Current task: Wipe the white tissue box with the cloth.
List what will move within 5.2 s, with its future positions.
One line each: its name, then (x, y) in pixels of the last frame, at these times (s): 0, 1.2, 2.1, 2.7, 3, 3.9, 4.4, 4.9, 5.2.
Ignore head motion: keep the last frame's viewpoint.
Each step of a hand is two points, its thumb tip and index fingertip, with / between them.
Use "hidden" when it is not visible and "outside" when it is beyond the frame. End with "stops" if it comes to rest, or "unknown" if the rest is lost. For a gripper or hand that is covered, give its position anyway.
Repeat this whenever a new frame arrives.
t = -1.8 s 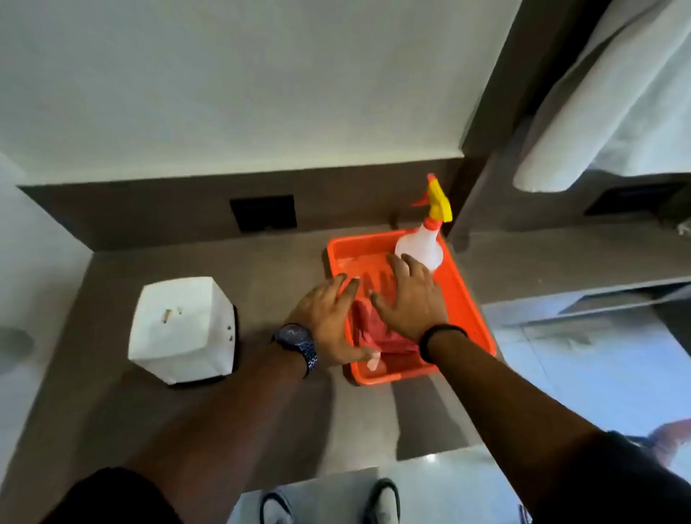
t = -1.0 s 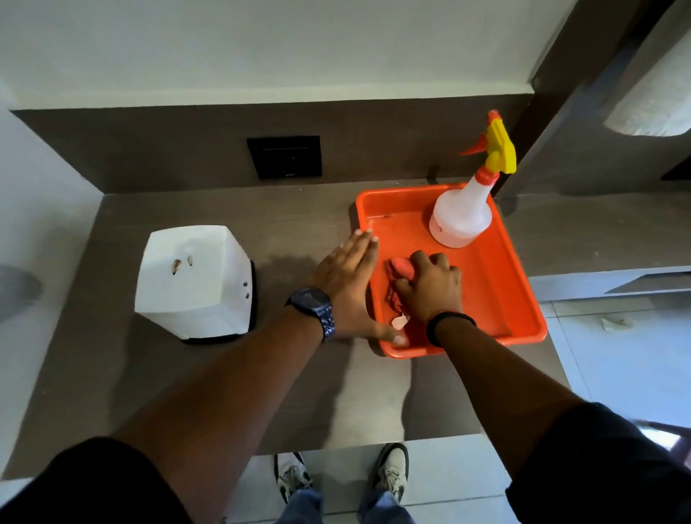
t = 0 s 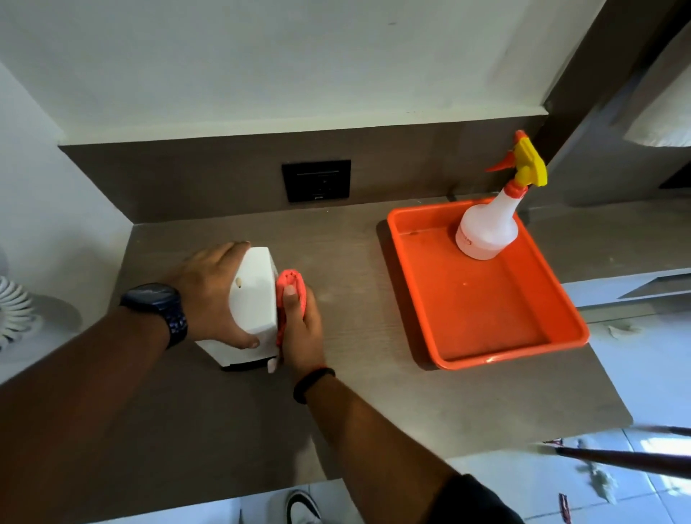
red cloth: (287, 303) (283, 302) (283, 269) (285, 275) (280, 264) (252, 251) (260, 255) stops
left hand: (257, 349)/(249, 244) (261, 347)/(253, 250) (262, 346)/(251, 244) (260, 345)/(252, 245) (263, 342)/(254, 244) (252, 330)/(193, 214) (258, 328)/(218, 215) (258, 328)/(215, 216) (257, 330)/(208, 217)
right hand: (279, 286)/(279, 273) (267, 292)/(277, 268) (279, 252)/(273, 253) (278, 259)/(270, 261) (274, 248)/(270, 255) (216, 273)/(227, 245) (230, 272)/(240, 242) (249, 254)/(260, 231) (226, 278)/(231, 261)

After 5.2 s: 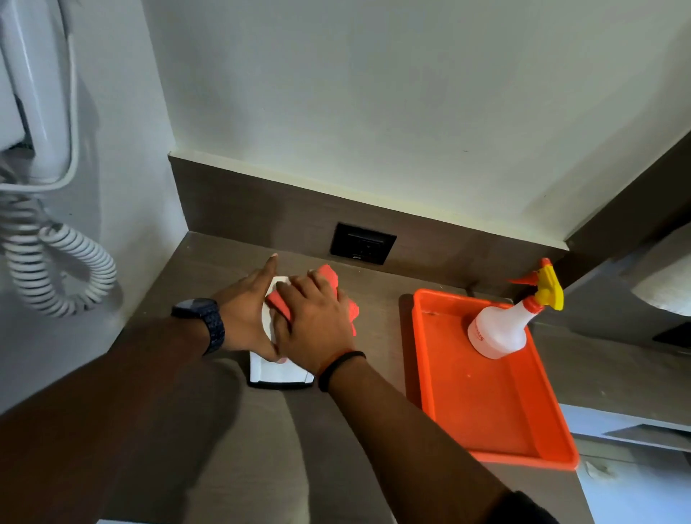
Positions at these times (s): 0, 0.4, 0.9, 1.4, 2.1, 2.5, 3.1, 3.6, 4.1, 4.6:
red cloth: (315, 298) (306, 291) (370, 325) (387, 324) (318, 317) (307, 323) (311, 303) (307, 310) (302, 330) (305, 330)
white tissue box: (280, 337) (279, 335) (305, 330) (290, 322) (277, 324) stops
left hand: (289, 363)/(275, 251) (285, 356)/(263, 251) (347, 334)/(267, 269) (333, 318)/(271, 275) (276, 361)/(297, 283) (276, 358)/(292, 280) (274, 363)/(295, 287) (279, 358)/(296, 280) stops
right hand: (276, 308)/(281, 293) (272, 297)/(276, 286) (381, 301)/(380, 303) (393, 296)/(394, 298) (319, 294)/(324, 284) (317, 304)/(329, 281) (327, 288)/(327, 277) (320, 300)/(322, 280) (312, 312)/(313, 297) (313, 308)/(301, 303)

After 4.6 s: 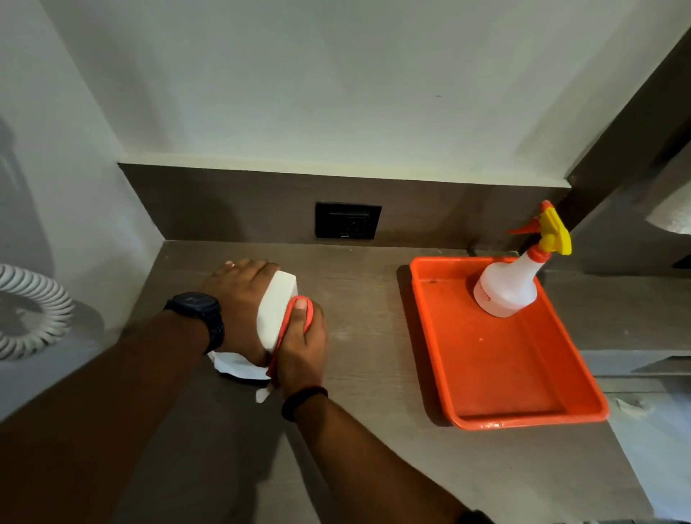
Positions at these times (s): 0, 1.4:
red cloth: (294, 324) (349, 307)
left hand: (273, 355)/(281, 270) (292, 368)/(281, 258)
right hand: (297, 300)/(286, 297) (369, 268)/(351, 278)

